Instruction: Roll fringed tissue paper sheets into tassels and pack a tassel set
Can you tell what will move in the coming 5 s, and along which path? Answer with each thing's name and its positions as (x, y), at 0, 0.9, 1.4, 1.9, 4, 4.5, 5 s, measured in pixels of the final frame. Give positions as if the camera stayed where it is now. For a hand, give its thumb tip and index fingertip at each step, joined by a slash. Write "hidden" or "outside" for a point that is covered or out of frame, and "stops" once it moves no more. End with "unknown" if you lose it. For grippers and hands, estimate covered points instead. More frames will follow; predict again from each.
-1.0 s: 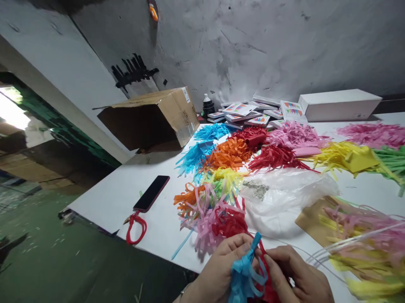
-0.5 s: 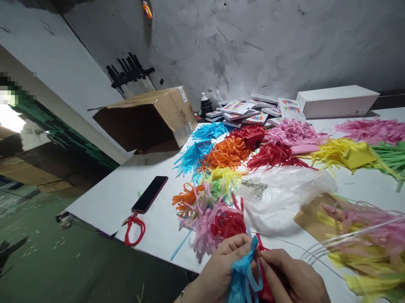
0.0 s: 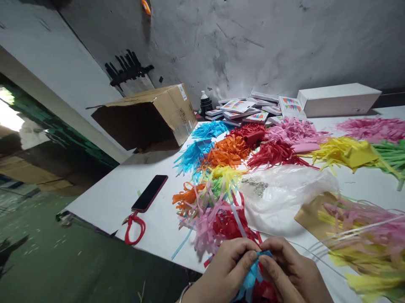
blue tissue tassel: (252, 276) (332, 225) (376, 197) stops
red tissue tassel: (265, 290) (329, 249) (362, 227) stops
orange tissue tassel: (187, 198) (187, 198) (187, 198) (187, 198) (175, 197) (165, 170) (232, 251)
white ribbon with threading needle: (329, 242) (245, 215) (292, 227) (306, 222) hidden hidden (314, 228)
left hand: (259, 251)/(264, 264) (192, 193)/(189, 201) (241, 227)/(248, 230) (216, 224)/(219, 216) (208, 199)/(216, 194) (166, 179)/(172, 177) (232, 266)/(238, 260)

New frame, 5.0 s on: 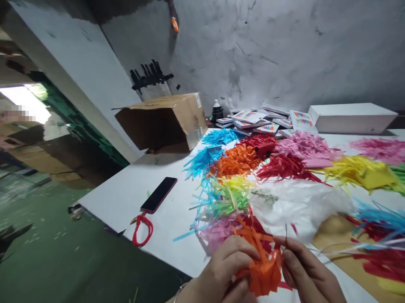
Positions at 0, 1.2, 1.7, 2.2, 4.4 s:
orange tissue tassel: (261, 263) (279, 287) (267, 274) (250, 268) (368, 243)
white ribbon with threading needle: (335, 250) hidden hidden hidden (318, 261)
left hand: (248, 280)/(257, 275) (287, 287)/(285, 277) (286, 284)/(285, 281) (293, 300)/(298, 297) (231, 222)/(237, 210)

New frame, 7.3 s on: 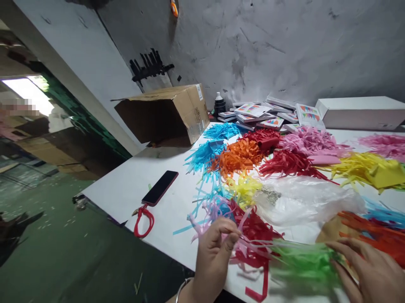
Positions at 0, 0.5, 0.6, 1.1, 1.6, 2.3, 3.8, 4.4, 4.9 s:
yellow tissue tassel: (244, 189) (248, 189) (249, 191) (282, 244) (259, 238) (257, 246) (265, 280) (263, 268) (266, 264)
white ribbon with threading needle: (263, 244) (302, 249) (311, 250) (366, 257) (362, 259) (354, 255) hidden (347, 255) (346, 254)
left hand: (239, 235)/(242, 241) (243, 192)/(246, 186) (243, 188)/(248, 191) (283, 283)/(295, 279) (253, 262)/(271, 271) (249, 256)/(256, 260) (261, 272)/(260, 252) (261, 276)/(274, 269) (267, 280)/(277, 277)

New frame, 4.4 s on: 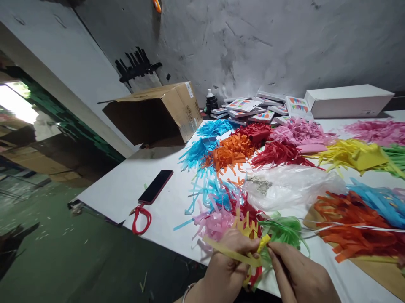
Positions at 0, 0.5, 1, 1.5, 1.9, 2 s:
yellow tissue tassel: (249, 246) (252, 243) (249, 255) (233, 222) stops
white ribbon with threading needle: (323, 228) (324, 227) (324, 229) (307, 231) (311, 232) (312, 232)
left hand: (249, 255)/(260, 247) (255, 257)/(263, 254) (252, 248)/(256, 255) (222, 224)/(226, 229) (236, 238)/(239, 238) (235, 243)/(244, 244)
right hand: (272, 259)/(264, 250) (266, 254)/(261, 255) (271, 264)/(264, 261) (284, 250)/(276, 236) (252, 243)/(245, 240) (265, 238)/(261, 235)

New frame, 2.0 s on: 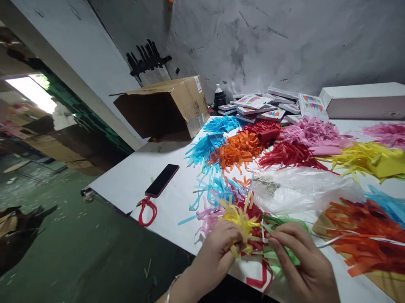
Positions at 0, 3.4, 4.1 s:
yellow tissue tassel: (241, 223) (393, 226) (393, 226)
pink tissue tassel: (211, 220) (260, 248) (295, 272)
white ribbon with threading needle: (328, 243) (342, 244) (380, 253)
left hand: (240, 245)/(250, 246) (267, 251)/(262, 220) unknown
right hand: (274, 243)/(269, 240) (277, 273)/(272, 260) (313, 275)/(301, 273)

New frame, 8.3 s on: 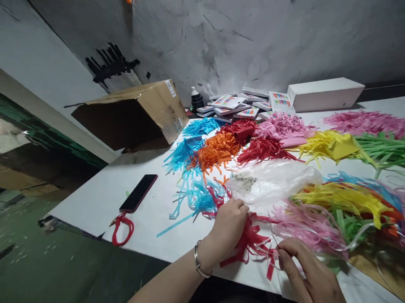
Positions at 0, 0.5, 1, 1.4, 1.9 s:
red tissue tassel: (248, 236) (248, 232) (242, 258) (241, 266) (244, 267)
left hand: (245, 212)/(249, 217) (242, 230)/(249, 227) (246, 237)/(252, 243) (246, 241)/(250, 247) (248, 241)/(252, 250)
right hand: (285, 257)/(280, 252) (280, 248)/(275, 241) (267, 257)/(260, 252) stops

